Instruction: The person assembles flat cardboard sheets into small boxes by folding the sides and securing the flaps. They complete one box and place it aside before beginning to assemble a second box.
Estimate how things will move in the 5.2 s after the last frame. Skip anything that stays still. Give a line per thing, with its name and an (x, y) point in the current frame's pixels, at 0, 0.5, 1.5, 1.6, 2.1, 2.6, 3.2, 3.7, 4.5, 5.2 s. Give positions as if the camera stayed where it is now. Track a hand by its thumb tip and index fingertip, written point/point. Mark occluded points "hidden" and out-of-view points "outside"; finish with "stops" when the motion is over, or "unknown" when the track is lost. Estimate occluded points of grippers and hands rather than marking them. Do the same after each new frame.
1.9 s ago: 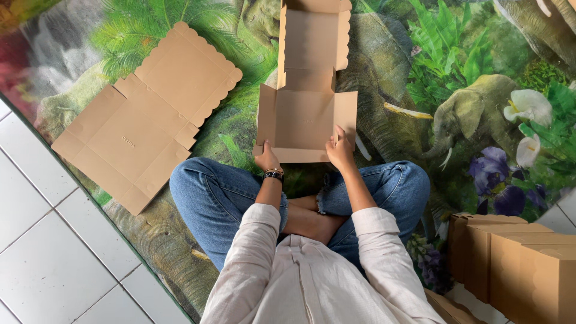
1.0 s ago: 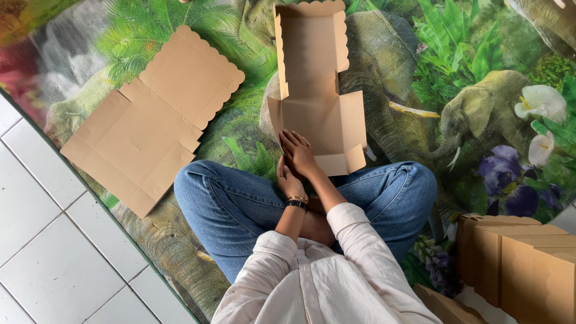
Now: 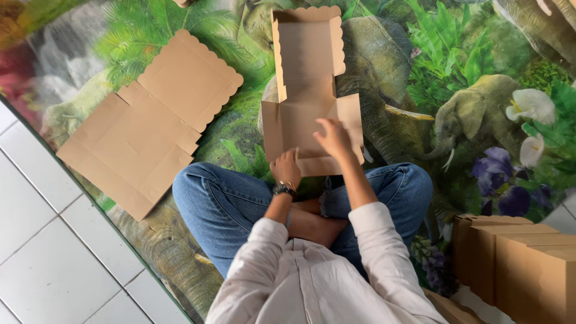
left hand: (289, 164)/(295, 152) (277, 143)/(276, 139) (318, 169)/(318, 172) (313, 164)/(313, 168) (311, 161)/(310, 162) (312, 160)/(310, 163) (313, 160)/(311, 161) (311, 161)/(314, 145) (316, 162)/(311, 161) (315, 161)/(310, 161)
right hand: (316, 132)/(316, 120) (346, 139)/(351, 143) (309, 177)/(316, 154) (316, 173)/(325, 148) (318, 164)/(317, 166) (314, 161)/(315, 163) (312, 162)/(313, 164) (313, 169)/(319, 164) (316, 166)/(322, 161) (317, 169)/(320, 165)

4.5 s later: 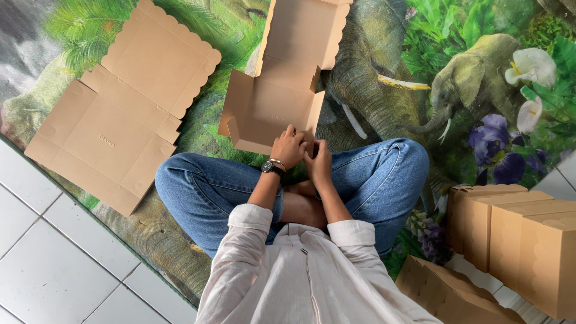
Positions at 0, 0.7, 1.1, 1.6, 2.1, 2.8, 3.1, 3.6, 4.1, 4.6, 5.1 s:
left hand: (306, 144)/(302, 143) (306, 143)/(301, 143) (306, 142)/(300, 144) (307, 142)/(301, 145) (306, 142)/(300, 145) (305, 142)/(298, 143) (304, 153)/(296, 152) (305, 154)/(299, 155) (303, 154)/(299, 155) (302, 154)/(298, 154) (297, 150)/(296, 147)
right hand: (307, 150)/(313, 144) (308, 153)/(311, 148) (304, 154)/(305, 151) stops

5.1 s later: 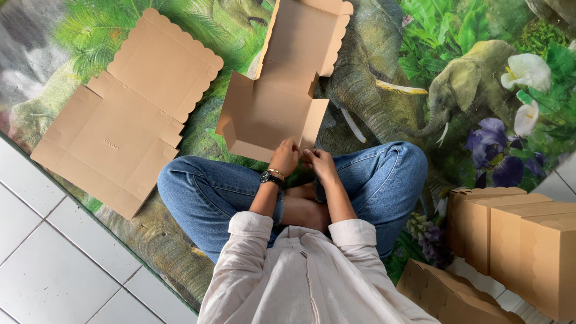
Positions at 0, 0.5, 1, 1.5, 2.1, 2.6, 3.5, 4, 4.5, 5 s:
left hand: (296, 153)/(296, 150) (302, 156)/(297, 149) (295, 149)/(296, 147) (300, 150)/(298, 146) (303, 155)/(301, 147) (306, 158)/(303, 145) (299, 150)/(301, 145) (304, 147)/(304, 143) stops

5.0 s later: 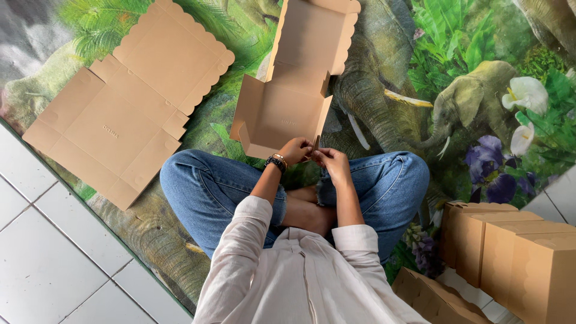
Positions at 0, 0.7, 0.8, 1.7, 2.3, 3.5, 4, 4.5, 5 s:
left hand: (312, 149)/(313, 148) (301, 143)/(302, 140) (298, 133)/(300, 128) (270, 154)/(270, 152) (267, 150)/(266, 156) (278, 149)/(273, 150) (278, 150)/(273, 153) (278, 151)/(271, 152) (272, 147)/(269, 157)
right hand: (314, 151)/(315, 151) (314, 152)/(314, 159) (313, 151)/(314, 158) (273, 152)/(274, 157) (278, 150)/(279, 155) (281, 149)/(279, 152) (282, 150)/(281, 152) (278, 154)/(278, 151) (278, 151)/(279, 147)

